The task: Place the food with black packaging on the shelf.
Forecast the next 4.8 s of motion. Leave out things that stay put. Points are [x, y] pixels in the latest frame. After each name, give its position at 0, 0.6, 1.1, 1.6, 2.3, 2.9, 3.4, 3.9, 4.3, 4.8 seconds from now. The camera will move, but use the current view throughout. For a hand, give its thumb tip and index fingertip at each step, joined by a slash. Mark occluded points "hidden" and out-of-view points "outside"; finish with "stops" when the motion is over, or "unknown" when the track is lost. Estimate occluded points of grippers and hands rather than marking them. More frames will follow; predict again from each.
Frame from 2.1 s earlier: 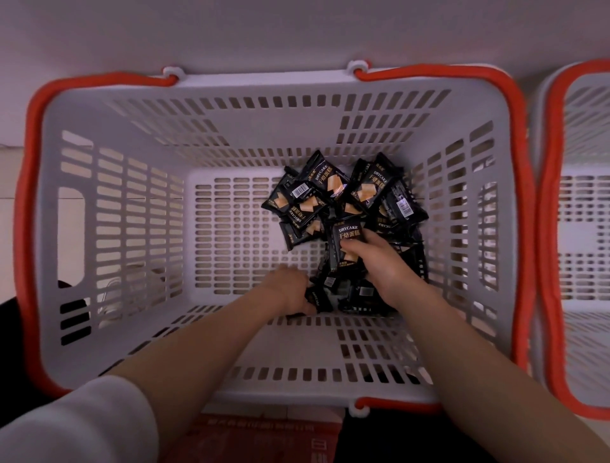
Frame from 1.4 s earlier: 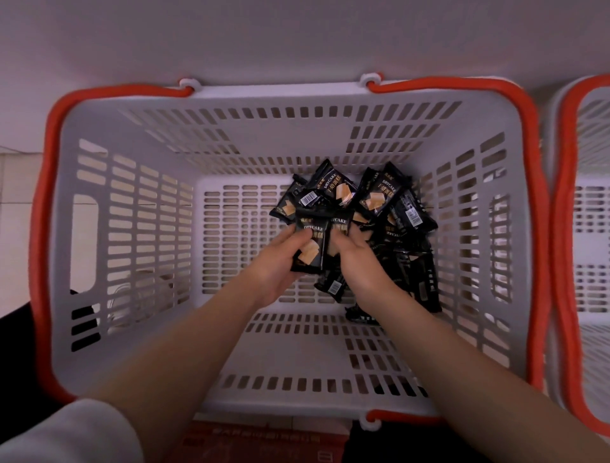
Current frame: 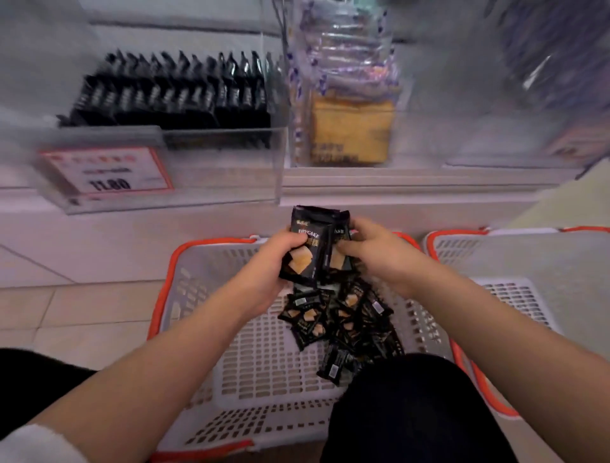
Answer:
bunch of black dry cake packets: [318, 245] [137, 194] outside [100, 95] [132, 130] [128, 131] [126, 134] [114, 126] [114, 126] hidden
left hand: [303, 235]/[313, 239] [137, 164]/[181, 146] outside/[32, 18] [81, 116]/[82, 124] [125, 156]/[118, 134] [107, 139]/[114, 112] [102, 147]/[109, 121] [106, 89]/[115, 81] [259, 253]/[257, 244] [317, 321]/[315, 319]
right hand: [333, 245]/[324, 231] [65, 181]/[142, 139] [43, 19]/[68, 21] [101, 138]/[124, 122] [139, 141]/[168, 150] [143, 148]/[153, 129] [148, 160]/[143, 127] [132, 97]/[121, 84] [317, 231]/[311, 239] [369, 303]/[367, 300]

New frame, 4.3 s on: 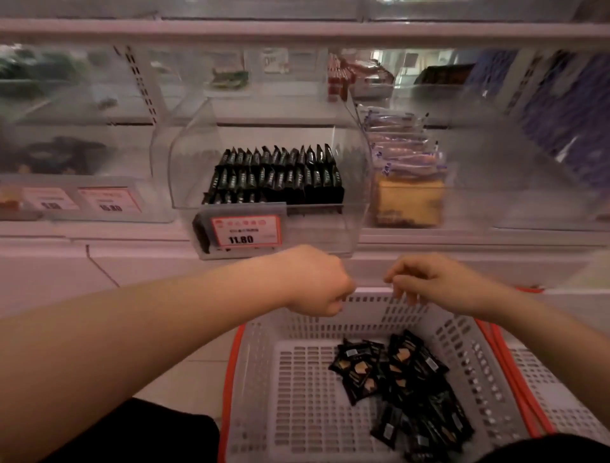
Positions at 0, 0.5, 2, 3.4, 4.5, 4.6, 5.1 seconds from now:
bunch of black dry cake packets: hidden hidden [403, 365] [413, 360] [326, 178] [302, 151] [281, 196]
black dry cake packet: hidden hidden [359, 368] [359, 347] [321, 176] [296, 147] [273, 197]
left hand: [346, 295]/[340, 288] [376, 372]/[372, 370] [363, 349]/[368, 358] [362, 345]/[360, 338] [322, 174]/[321, 139] [283, 149]/[289, 123] [261, 202]/[266, 191]
right hand: [390, 279]/[385, 285] [426, 357]/[423, 354] [396, 368]/[399, 358] [412, 360]/[411, 347] [315, 175]/[315, 153] [295, 148]/[294, 134] [289, 213]/[305, 207]

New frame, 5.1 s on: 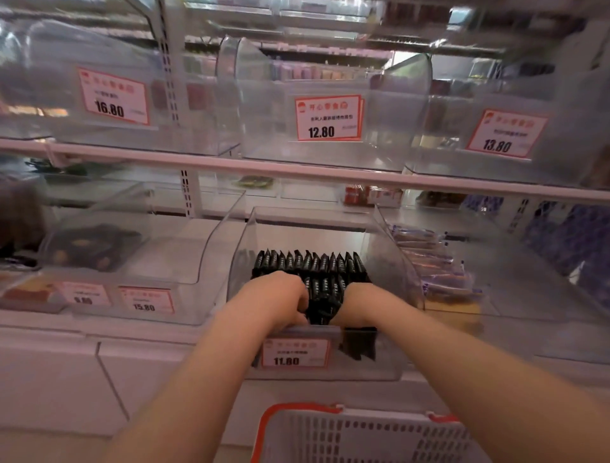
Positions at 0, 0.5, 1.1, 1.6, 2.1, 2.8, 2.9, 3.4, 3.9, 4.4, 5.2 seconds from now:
left hand: [305, 316]/[307, 303] [313, 334]/[305, 311] [318, 328]/[309, 302] [315, 319]/[312, 298] [412, 393]/[400, 383] outside outside outside outside outside outside
right hand: [329, 328]/[345, 322] [319, 337]/[333, 331] [323, 345]/[313, 309] [322, 323]/[318, 304] [429, 391]/[422, 395] outside outside outside outside outside outside

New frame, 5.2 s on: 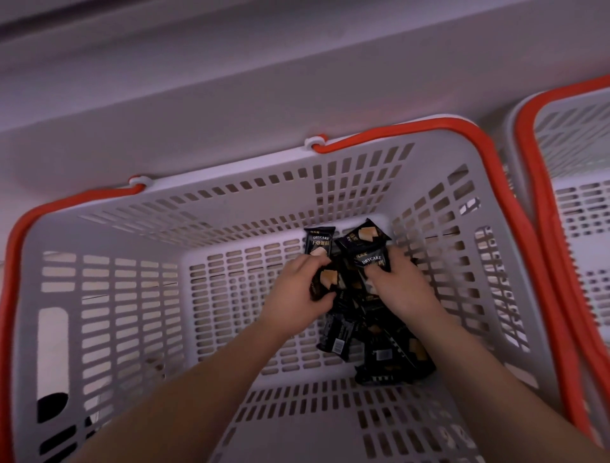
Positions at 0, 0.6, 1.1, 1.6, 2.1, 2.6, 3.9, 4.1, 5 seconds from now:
bunch of black dry cake packets: [372, 265] [342, 278] [359, 258] [375, 256] [408, 192] hidden outside outside outside
black dry cake packet: [318, 242] [318, 242] [322, 240] [305, 252] hidden hidden hidden hidden hidden
left hand: [333, 292]/[330, 257] [331, 292]/[339, 244] [325, 249]/[303, 229] [313, 247]/[303, 231] unknown
right hand: [367, 259]/[366, 251] [333, 276]/[328, 265] [356, 259]/[364, 244] [375, 254]/[367, 245] unknown

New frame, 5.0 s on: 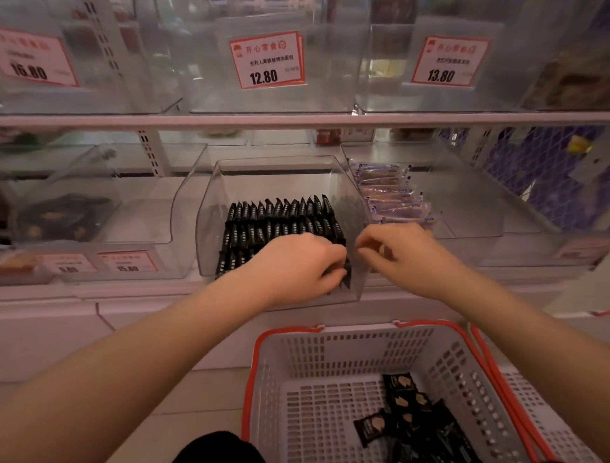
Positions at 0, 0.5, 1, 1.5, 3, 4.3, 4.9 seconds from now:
bunch of black dry cake packets: [373, 427] [373, 427] [378, 422] [379, 434] [361, 426] [363, 416] [398, 370]
left hand: [346, 266]/[337, 265] [390, 392]/[382, 394] [369, 426]/[365, 420] [377, 438]/[367, 419] [367, 415]/[355, 411] [367, 420]/[353, 399] [392, 384]/[406, 342]
right hand: [356, 249]/[352, 249] [456, 390]/[454, 393] [423, 404]/[422, 405] [412, 423]/[416, 406] [397, 416]/[396, 399] [405, 406]/[397, 392] [413, 349]/[407, 341]

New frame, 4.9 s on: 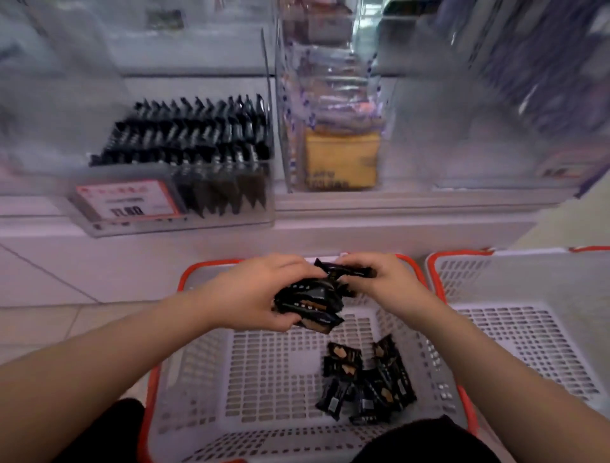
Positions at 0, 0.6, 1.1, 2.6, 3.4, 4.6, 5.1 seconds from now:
bunch of black dry cake packets: [313, 301] [119, 124] [154, 62] [157, 74] [144, 89] [138, 96] [138, 96]
left hand: [299, 316]/[325, 270] [114, 159]/[127, 62] [117, 63]/[129, 65] [136, 79]/[135, 78] [119, 79]/[125, 83] [191, 161]/[194, 156] [284, 344]/[277, 343]
right hand: [337, 278]/[328, 269] [111, 174]/[118, 71] [138, 80]/[182, 62] [153, 75]/[167, 56] [143, 98]/[160, 82] [195, 140]/[186, 146] [378, 333]/[376, 334]

